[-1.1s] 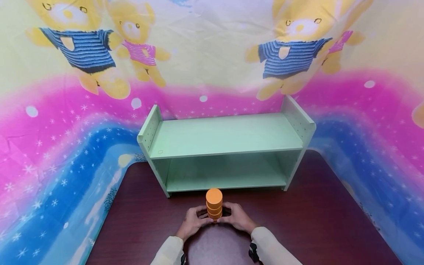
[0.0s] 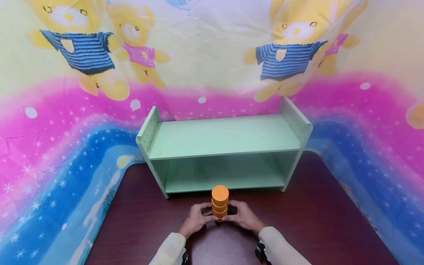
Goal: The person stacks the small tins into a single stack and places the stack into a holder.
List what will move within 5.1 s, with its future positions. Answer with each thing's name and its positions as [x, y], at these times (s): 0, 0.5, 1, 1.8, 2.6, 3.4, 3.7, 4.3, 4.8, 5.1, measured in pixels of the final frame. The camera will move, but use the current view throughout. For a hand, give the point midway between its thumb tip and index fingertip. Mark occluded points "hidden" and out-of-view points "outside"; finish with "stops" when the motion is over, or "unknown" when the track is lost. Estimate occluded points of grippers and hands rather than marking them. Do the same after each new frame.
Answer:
stack of orange tins: [220, 202] [221, 200] [222, 198] [223, 192] [223, 181] [224, 170] [224, 166] [223, 158] [224, 148] [224, 139]
left hand: [220, 212] [221, 210] [222, 209] [223, 203] [223, 194] [223, 183] [223, 180] [222, 173] [224, 163] [224, 156]
right hand: [224, 212] [225, 210] [226, 208] [227, 203] [228, 194] [228, 184] [229, 180] [228, 173] [229, 164] [229, 156]

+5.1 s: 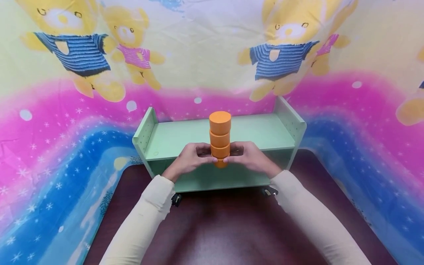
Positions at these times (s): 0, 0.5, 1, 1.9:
stack of orange tins: [220, 138] [218, 131] [217, 127] [216, 122]
left hand: [220, 155] [219, 147] [217, 142] [217, 135]
right hand: [225, 155] [223, 148] [221, 142] [220, 136]

